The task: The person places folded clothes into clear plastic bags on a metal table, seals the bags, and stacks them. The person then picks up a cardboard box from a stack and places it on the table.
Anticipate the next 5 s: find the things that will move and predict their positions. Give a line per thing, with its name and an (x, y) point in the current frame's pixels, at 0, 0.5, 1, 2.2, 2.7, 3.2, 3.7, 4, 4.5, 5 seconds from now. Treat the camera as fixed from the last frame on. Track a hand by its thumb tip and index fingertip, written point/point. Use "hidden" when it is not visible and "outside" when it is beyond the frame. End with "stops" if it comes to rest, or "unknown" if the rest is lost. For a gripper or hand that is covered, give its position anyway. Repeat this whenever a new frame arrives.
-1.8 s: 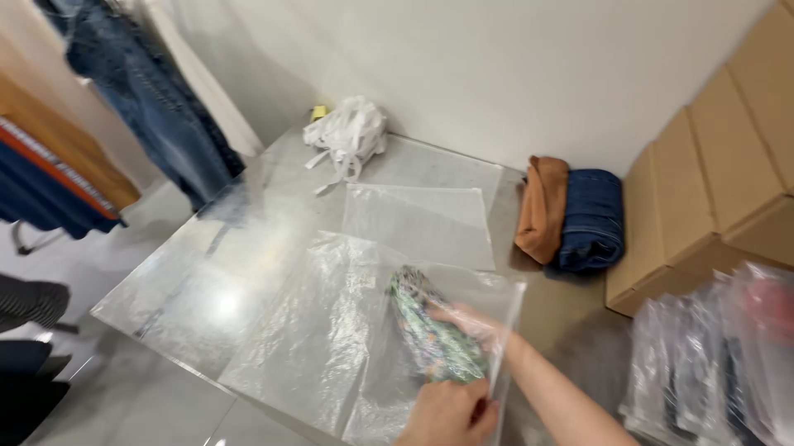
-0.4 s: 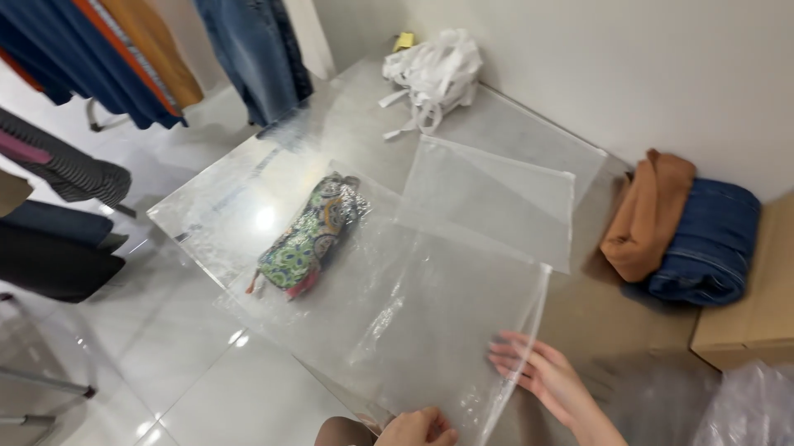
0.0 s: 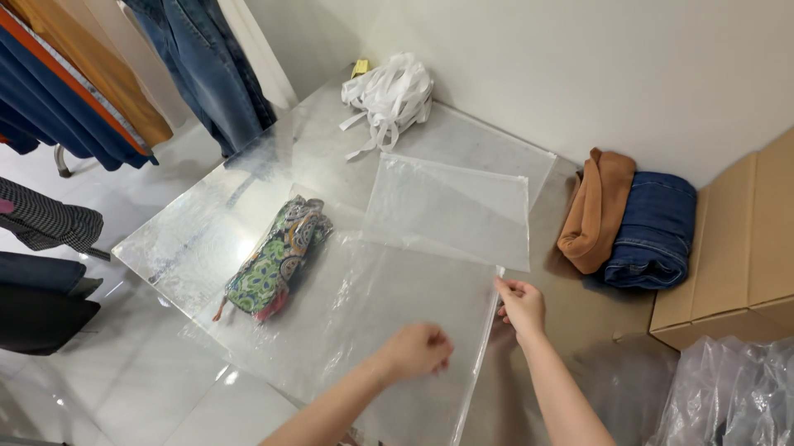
colorful patterned folded garment: (278, 259) (278, 259) (278, 259) (350, 298) (349, 299) (354, 306) (365, 305) (368, 341) (324, 346) (324, 346)
clear plastic zip bag: (354, 328) (350, 322) (356, 326) (439, 322) (434, 329) (437, 372) (372, 396) (369, 377) (372, 362) (360, 347)
left hand: (447, 347)/(445, 360) (493, 260)/(495, 270) (499, 259)/(512, 266) (472, 364)/(459, 322) outside/(488, 361) outside/(442, 439) outside (236, 424)/outside (266, 368)/(242, 356) (346, 340)/(328, 302)
right hand: (496, 279)/(502, 286) (507, 267)/(502, 272) (511, 275)/(505, 284) (595, 369)/(594, 373) (565, 368)/(555, 369) (517, 340)/(546, 293) (499, 441)/(467, 427) (467, 361)/(490, 392) (464, 356)/(483, 337) (370, 342)/(372, 299)

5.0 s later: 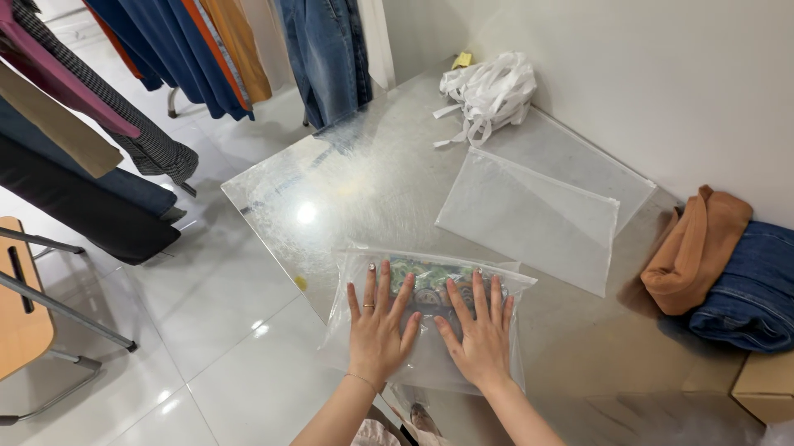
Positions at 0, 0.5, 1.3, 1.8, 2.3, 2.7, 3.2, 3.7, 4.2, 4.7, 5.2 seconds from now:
colorful patterned folded garment: (434, 287) (437, 284) (519, 240) (489, 303) (489, 303) (489, 303) (489, 303) (489, 303) (504, 303) (627, 363) outside
clear plastic zip bag: (431, 322) (425, 318) (525, 247) (483, 341) (474, 338) (475, 336) (473, 336) (469, 337) (486, 331) (612, 345) outside
left hand: (420, 313)/(412, 274) (356, 244)/(331, 239) (408, 219)/(410, 221) (469, 329)/(465, 308) (495, 337)/(500, 297) (493, 340)/(498, 299) (489, 343)/(494, 298) (401, 315)/(382, 281) (418, 256)/(413, 254) (493, 245)/(495, 244) outside
right hand: (438, 321)/(449, 282) (500, 265)/(507, 272) (672, 251)/(672, 247) (542, 347)/(557, 321) (498, 325)/(507, 295) (495, 325)/(505, 298) (489, 329)/(504, 297) (556, 342)/(585, 325) (596, 313)/(600, 307) outside outside

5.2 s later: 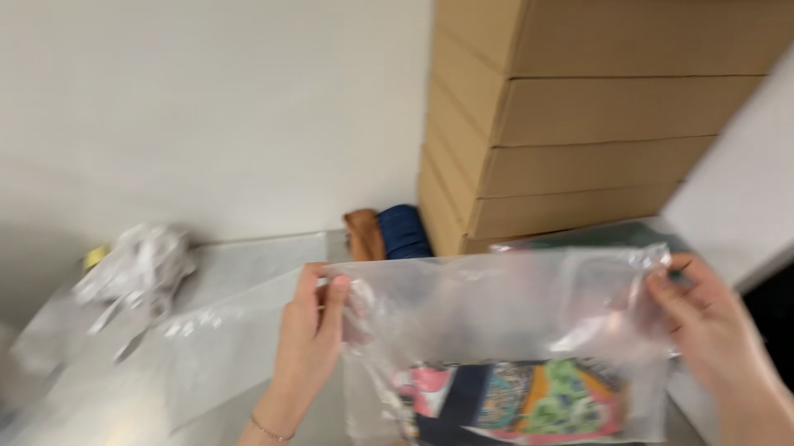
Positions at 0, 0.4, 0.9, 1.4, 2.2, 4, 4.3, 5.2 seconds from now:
colorful patterned folded garment: (511, 399) (655, 298) (622, 264) (622, 264) (622, 264) hidden hidden hidden
clear plastic zip bag: (502, 353) (626, 284) (612, 262) (608, 278) (601, 271) (536, 280) stops
clear plastic zip bag: (236, 347) (236, 347) (236, 347) (236, 347) (236, 347) (299, 415) (294, 417) (229, 313)
left hand: (341, 277)/(346, 286) (517, 227)/(512, 237) (637, 259)/(611, 218) (602, 259)/(573, 236) (586, 254)/(560, 229) outside/(341, 416) outside/(312, 445) (196, 443)/(228, 413)
right hand: (656, 280)/(655, 275) (711, 202)/(720, 208) (631, 242)/(638, 212) (601, 241)/(599, 222) (594, 238)/(596, 218) outside outside (340, 280)/(318, 281)

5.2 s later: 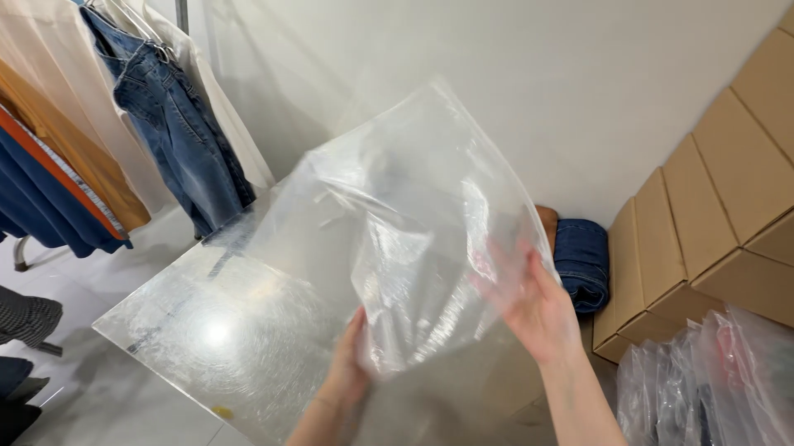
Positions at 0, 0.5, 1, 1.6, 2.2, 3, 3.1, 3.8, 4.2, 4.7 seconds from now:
clear plastic zip bag: (409, 235) (360, 374) (349, 387) (347, 347) (339, 336) (335, 345) (337, 337) (348, 350) stops
brown folded garment: (543, 229) (543, 229) (543, 229) (543, 229) (543, 229) (543, 229) (543, 229) (533, 245) (529, 291) (553, 418)
left hand: (358, 311)/(380, 307) (280, 354)/(262, 358) (382, 429)/(370, 373) (395, 418)/(387, 372) (410, 440)/(414, 442) (328, 410)/(334, 406) (309, 405)/(315, 407) (396, 439)/(376, 387) (433, 427)/(420, 398) (462, 435)/(446, 422)
right hand: (534, 255)/(514, 245) (503, 411)/(497, 405) outside/(445, 427) (435, 401)/(433, 384) outside/(413, 439) (462, 371)/(465, 370) (475, 354)/(480, 354) (513, 291)/(517, 272) (521, 349)/(522, 337) outside/(582, 425)

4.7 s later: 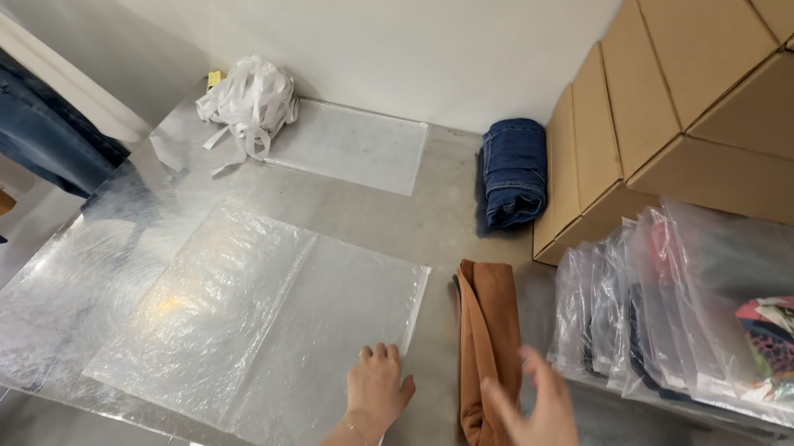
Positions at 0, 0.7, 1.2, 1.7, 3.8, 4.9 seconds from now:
clear plastic zip bag: (267, 325) (273, 328) (260, 336) (236, 351) (261, 280) (242, 310)
brown folded garment: (489, 353) (475, 369) (431, 393) (328, 325) (168, 207) (191, 213)
left hand: (408, 377)/(390, 369) (390, 373)/(392, 375) (370, 342)/(366, 341) (379, 370)/(371, 362) unknown
right hand: (486, 387)/(518, 351) (466, 354)/(472, 347) (408, 375)/(410, 365) (315, 306)/(309, 314) (246, 261)/(251, 259) (393, 311)/(386, 313)

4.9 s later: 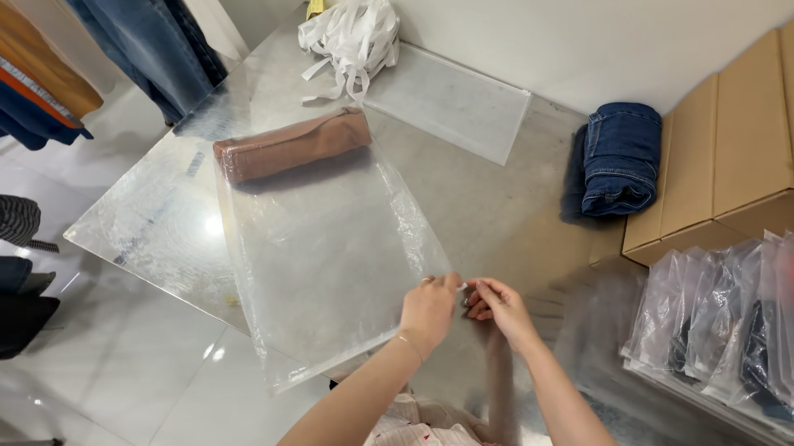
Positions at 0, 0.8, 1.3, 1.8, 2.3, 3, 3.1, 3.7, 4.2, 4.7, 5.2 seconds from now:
clear plastic zip bag: (333, 254) (340, 247) (337, 240) (324, 254) (325, 253) (343, 304) (344, 301) (334, 291) (341, 291) (354, 294) (327, 185)
brown folded garment: (293, 146) (293, 146) (293, 146) (293, 146) (293, 146) (342, 271) (340, 270) (337, 271) (337, 271) (347, 272) (323, 180)
left hand: (449, 305)/(453, 289) (427, 313)/(423, 318) (273, 374)/(271, 380) (215, 312)/(205, 281) (247, 294)/(261, 267) (237, 332)/(232, 362) (243, 328)/(222, 333) (324, 264)/(297, 231) (312, 263)/(289, 240) (252, 247)/(241, 241) (152, 174)/(128, 140)
right hand: (476, 285)/(466, 284) (471, 282)/(470, 283) (471, 288)/(471, 287) (429, 252)/(429, 217) (406, 252)/(378, 240) (444, 316)/(448, 324) (442, 316)/(455, 299) (339, 261)/(344, 224) (358, 253)/(371, 225) (420, 233)/(427, 236) (485, 173)/(481, 165)

